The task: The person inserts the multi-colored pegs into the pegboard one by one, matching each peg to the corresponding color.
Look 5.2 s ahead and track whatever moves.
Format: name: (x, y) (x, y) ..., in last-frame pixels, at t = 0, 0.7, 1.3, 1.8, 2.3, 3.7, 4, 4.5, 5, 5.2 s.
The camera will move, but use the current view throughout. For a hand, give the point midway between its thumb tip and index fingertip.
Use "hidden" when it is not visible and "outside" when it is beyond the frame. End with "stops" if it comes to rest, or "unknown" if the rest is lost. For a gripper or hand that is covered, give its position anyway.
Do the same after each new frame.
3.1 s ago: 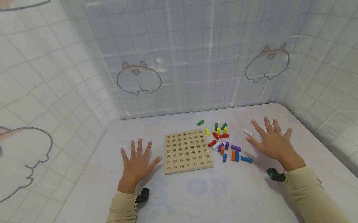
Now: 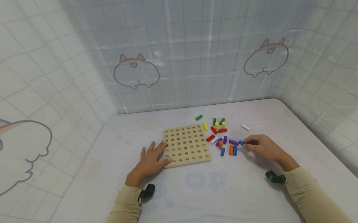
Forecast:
blue peg: (242, 144) (233, 131) (220, 126) (214, 123) (208, 120) (199, 122) stops
right hand: (239, 146) (229, 128) (215, 124) (210, 121) (204, 118) (195, 120) stops

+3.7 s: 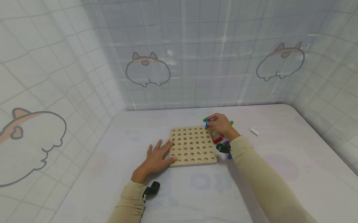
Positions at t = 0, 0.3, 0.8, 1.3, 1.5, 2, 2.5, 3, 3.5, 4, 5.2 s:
right hand: (203, 122) (204, 121) (203, 122) (202, 123) (202, 123) (202, 124) (205, 123) (215, 126) (226, 131) (235, 139) (240, 152)

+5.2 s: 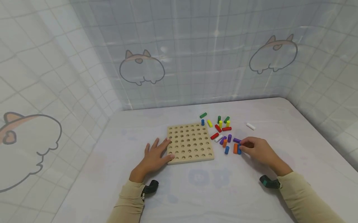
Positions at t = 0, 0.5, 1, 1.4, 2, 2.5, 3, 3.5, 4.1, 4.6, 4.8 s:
blue peg: (239, 149) (239, 149) (239, 149) (238, 150) (238, 146) (237, 140) (233, 133) (232, 123) (221, 116) (211, 114) (209, 113)
right hand: (236, 147) (235, 148) (234, 148) (233, 149) (233, 144) (233, 138) (230, 130) (229, 120) (217, 114) (207, 112) (204, 112)

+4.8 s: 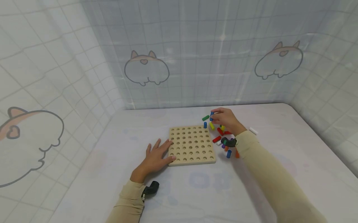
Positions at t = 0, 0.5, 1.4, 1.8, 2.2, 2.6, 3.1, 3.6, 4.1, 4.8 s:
blue peg: (211, 116) (206, 115) (201, 119) (200, 121) (199, 122) (199, 123) (199, 124) stops
right hand: (207, 114) (202, 112) (196, 117) (194, 118) (194, 119) (193, 121) (194, 122) (202, 115) (213, 119) (222, 131)

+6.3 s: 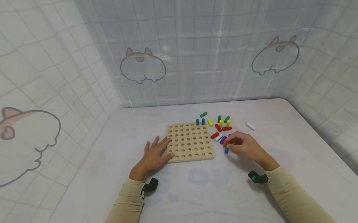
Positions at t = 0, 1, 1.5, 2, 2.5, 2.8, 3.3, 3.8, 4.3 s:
blue peg: (227, 150) (227, 150) (227, 150) (228, 139) (225, 130) (222, 127) (215, 121) (212, 117) (210, 115)
right hand: (222, 145) (222, 148) (222, 150) (224, 138) (222, 127) (218, 124) (211, 118) (208, 115) (207, 113)

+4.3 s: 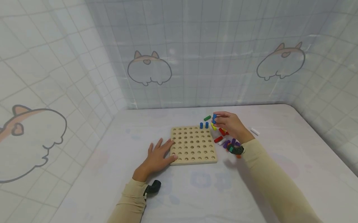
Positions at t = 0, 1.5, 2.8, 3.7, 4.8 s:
blue peg: (214, 118) (197, 119) (195, 125) stops
right hand: (210, 116) (192, 116) (190, 123) (195, 116) (220, 122)

